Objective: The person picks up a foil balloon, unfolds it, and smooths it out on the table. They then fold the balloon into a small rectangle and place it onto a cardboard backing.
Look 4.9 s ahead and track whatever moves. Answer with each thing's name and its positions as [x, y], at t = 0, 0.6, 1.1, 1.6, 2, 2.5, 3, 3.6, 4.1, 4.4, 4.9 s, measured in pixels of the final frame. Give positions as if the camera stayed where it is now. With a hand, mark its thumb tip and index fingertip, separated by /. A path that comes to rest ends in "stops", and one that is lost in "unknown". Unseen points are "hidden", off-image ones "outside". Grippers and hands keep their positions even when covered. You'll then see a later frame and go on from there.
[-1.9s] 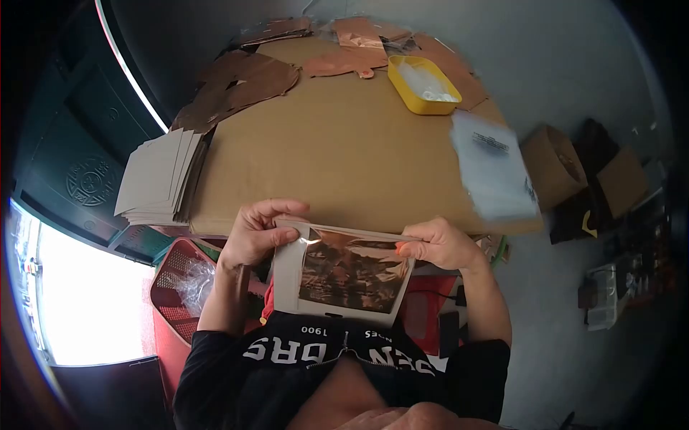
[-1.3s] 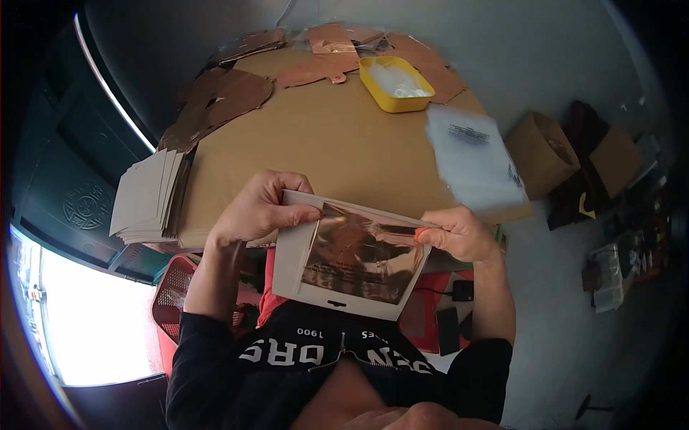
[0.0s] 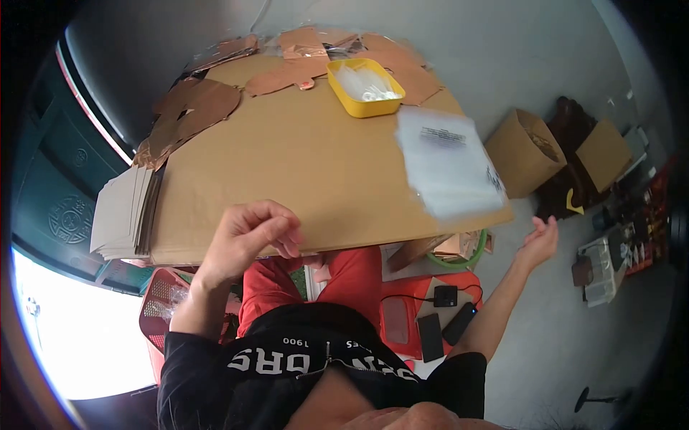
left hand: [283, 219]/[293, 228] [269, 231]/[278, 223] [170, 300]/[170, 300] [133, 294]/[139, 288] [158, 303]/[161, 301] [113, 283]/[109, 290] [127, 167]/[129, 164] [153, 184]/[145, 165] [165, 158]/[164, 139] [211, 124]/[208, 119] [223, 122]/[212, 117]
right hand: [552, 224]/[546, 215] [280, 170]/[240, 187] [170, 392]/[98, 335] [145, 372]/[104, 316] [170, 320]/[117, 278] [271, 135]/[265, 119] [271, 148]/[264, 141] [268, 153]/[262, 150] stops

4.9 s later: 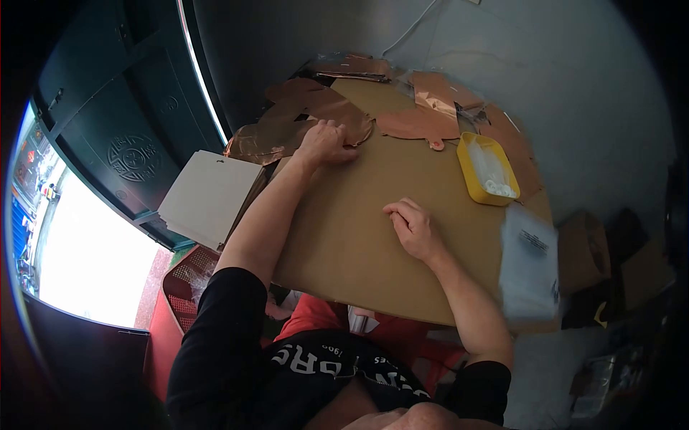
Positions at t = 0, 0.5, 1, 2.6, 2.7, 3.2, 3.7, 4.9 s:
copper letter A foil balloon: [303, 116] [298, 122] [298, 121] hidden [235, 79] [402, 133] [373, 185] [382, 235]
left hand: [350, 149]/[338, 138] [342, 134]/[339, 132] [344, 135]/[334, 132] unknown
right hand: [397, 213]/[390, 210] [396, 213]/[389, 211] [381, 171]/[374, 156] unknown

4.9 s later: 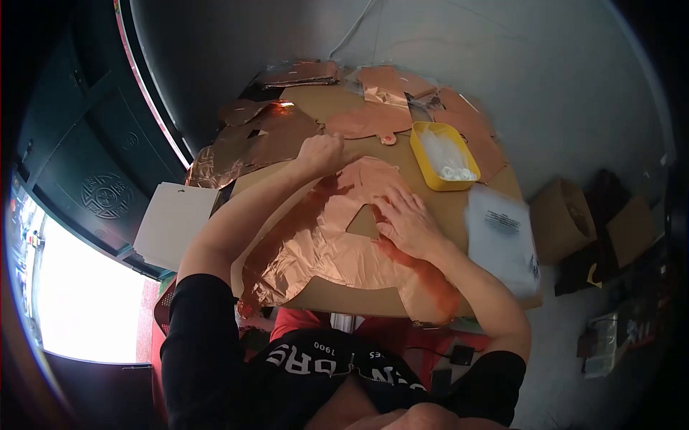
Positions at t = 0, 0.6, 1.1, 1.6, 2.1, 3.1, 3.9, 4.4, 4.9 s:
copper letter A foil balloon: [342, 239] [353, 232] [359, 232] stops
rounded copper foil balloon: [368, 121] [368, 121] [366, 118] [354, 126] [353, 126] [347, 122] [391, 80] [405, 64] [433, 53]
left hand: [353, 151]/[334, 148] [314, 105]/[315, 107] [319, 111]/[324, 111] [328, 111]/[328, 115] [333, 116]/[334, 122] [333, 117]/[331, 118] [332, 123]/[337, 122] stops
right hand: [383, 225]/[382, 198] [379, 179]/[378, 171] [351, 138]/[348, 135] [352, 126]/[353, 126] [351, 118]/[354, 123] [348, 121]/[354, 122] [402, 56]/[404, 58] [424, 30]/[425, 28] [454, 17]/[455, 16]

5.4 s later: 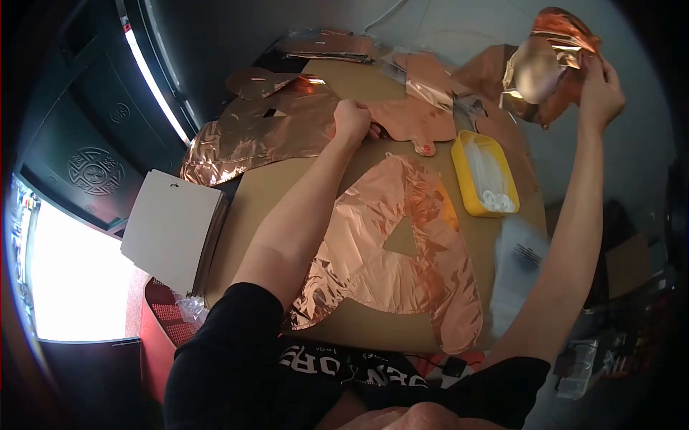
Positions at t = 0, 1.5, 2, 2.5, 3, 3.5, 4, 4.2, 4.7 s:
rounded copper foil balloon: [533, 73] [420, 324] [391, 316] [385, 338] [382, 337] [382, 340] [381, 337] [383, 334] [377, 322]
left hand: [365, 110]/[369, 111] [406, 230]/[419, 220] [355, 353]/[364, 345] [343, 348]/[348, 347] [341, 348]/[346, 342] [343, 347]/[349, 345] [348, 349]/[353, 347] [347, 347]/[353, 346] [312, 321]/[326, 321]
right hand: [590, 52]/[589, 51] [424, 365]/[429, 366] [379, 385]/[387, 382] [410, 378]/[426, 371] [397, 373]/[407, 370] [393, 379]/[404, 382] [392, 370]/[395, 375] [379, 375]/[390, 374] [440, 341]/[451, 312]

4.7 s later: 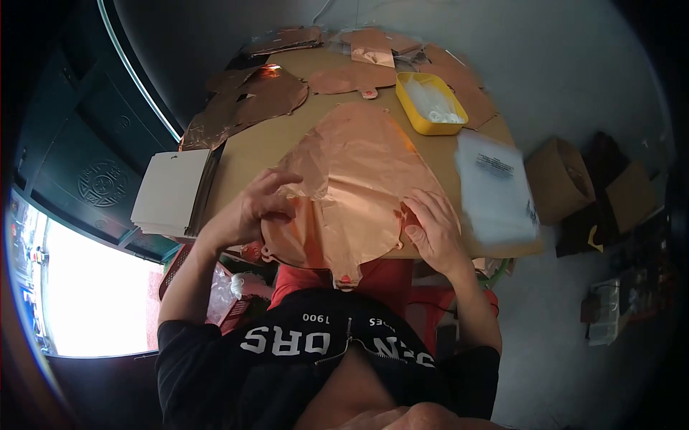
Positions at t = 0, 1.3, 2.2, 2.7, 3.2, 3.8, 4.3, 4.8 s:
rounded copper foil balloon: [339, 217] [332, 210] [334, 206] stops
left hand: [282, 223]/[291, 217] [318, 251]/[336, 221] [314, 265]/[335, 218] [319, 249]/[330, 195] [311, 237]/[313, 199] [292, 244]/[294, 210] [293, 240]/[290, 210] [286, 239]/[288, 209]
right hand: [404, 227]/[410, 201] [414, 232]/[421, 203] [415, 230]/[424, 198] [483, 156]/[482, 152] [461, 118]/[460, 114] [461, 118]/[461, 115] [459, 105]/[458, 105] [460, 98]/[463, 101]

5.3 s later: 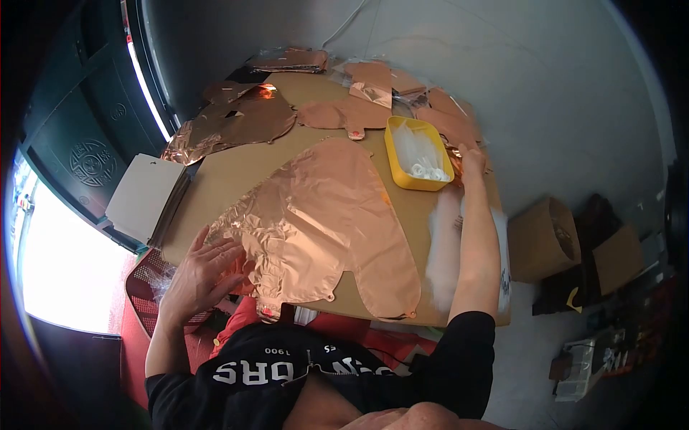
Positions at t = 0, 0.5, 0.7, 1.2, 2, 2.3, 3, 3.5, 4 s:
angular copper foil balloon: [459, 138] [456, 145] [453, 143] [453, 142] [458, 100] [464, 102] [432, 220] [422, 276] [387, 343]
left hand: [239, 278]/[241, 248] [237, 278]/[239, 249] [234, 277]/[237, 250] [235, 277]/[239, 250] [246, 273]/[253, 245] [274, 280]/[286, 251] [389, 164]/[387, 202] [395, 214]/[390, 216] [402, 173]/[414, 168]
right hand: [457, 145]/[459, 152] [465, 136]/[470, 138] [464, 134]/[468, 139] [474, 114]/[468, 118] [505, 81]/[503, 78] [499, 95]/[494, 94] [407, 220]/[410, 214] [355, 289]/[355, 269] [316, 340]/[322, 317]

